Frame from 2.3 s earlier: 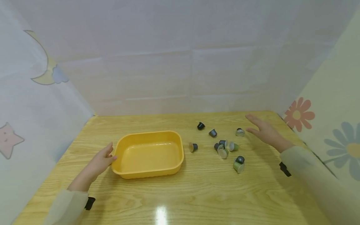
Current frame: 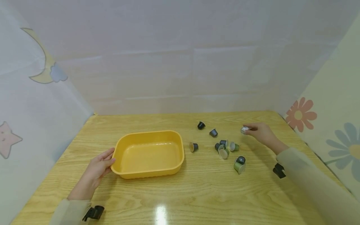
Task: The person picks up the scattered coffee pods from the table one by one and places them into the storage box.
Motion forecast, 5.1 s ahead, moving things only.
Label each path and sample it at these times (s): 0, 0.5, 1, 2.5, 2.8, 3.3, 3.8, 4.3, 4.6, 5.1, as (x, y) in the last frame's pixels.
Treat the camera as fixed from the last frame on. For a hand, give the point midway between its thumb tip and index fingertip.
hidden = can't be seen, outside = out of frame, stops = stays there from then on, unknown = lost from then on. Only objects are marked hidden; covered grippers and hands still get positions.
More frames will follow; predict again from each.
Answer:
dark purple coffee pod: (245, 130) (239, 130) (233, 131) (206, 136) (202, 137) (193, 140) (185, 142) (179, 145) (177, 146) (170, 154)
right hand: (248, 128) (241, 130) (236, 131) (209, 136) (204, 138) (194, 140) (187, 143) (181, 146) (178, 147) (171, 156)

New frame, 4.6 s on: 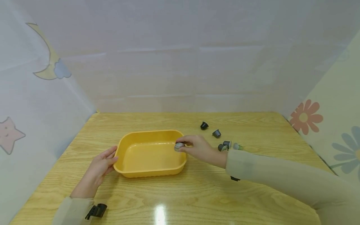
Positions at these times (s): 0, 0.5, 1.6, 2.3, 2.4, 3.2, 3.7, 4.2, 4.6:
dark purple coffee pod: (179, 146) (172, 154) (171, 162) stops
dark gray coffee pod: (197, 148) (197, 148) (197, 148) (197, 148) (197, 148) (196, 146) (196, 146) (198, 143) (199, 139)
right hand: (181, 147) (173, 156) (181, 148) (199, 144) (199, 144) (200, 144) (199, 147) (200, 143) (201, 138)

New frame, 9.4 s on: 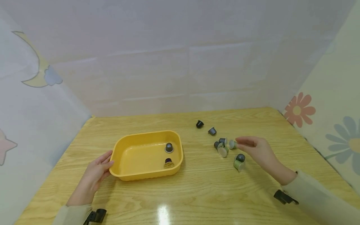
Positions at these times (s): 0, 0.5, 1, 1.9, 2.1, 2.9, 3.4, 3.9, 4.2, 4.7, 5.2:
dark blue coffee pod: (241, 158) (241, 158) (241, 157) (236, 148) (234, 149) (215, 145) (204, 143) (192, 142) (188, 141) (178, 141) (168, 142)
right hand: (240, 142) (245, 153) (244, 155) (240, 146) (237, 147) (218, 142) (207, 140) (196, 139) (192, 138) (182, 137) (171, 138)

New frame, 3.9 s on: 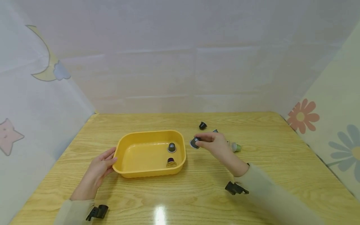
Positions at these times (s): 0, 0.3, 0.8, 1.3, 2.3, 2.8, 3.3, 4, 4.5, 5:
dark blue coffee pod: (196, 142) (192, 142) (182, 141) (172, 141) (158, 151) (153, 153) (152, 168) stops
right hand: (199, 140) (195, 139) (185, 137) (175, 138) (159, 148) (155, 150) (163, 148) (188, 146) (199, 147) (210, 149)

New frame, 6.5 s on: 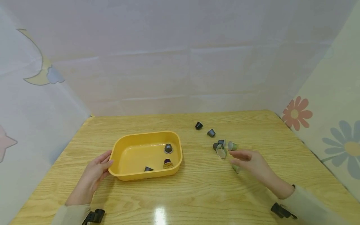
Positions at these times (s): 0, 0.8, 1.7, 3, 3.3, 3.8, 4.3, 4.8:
green coffee pod: (236, 168) (236, 166) (237, 163) (214, 149) (205, 147) (191, 144) (181, 140) (172, 139)
right hand: (235, 157) (238, 164) (238, 164) (216, 148) (207, 145) (193, 143) (184, 139) (174, 138)

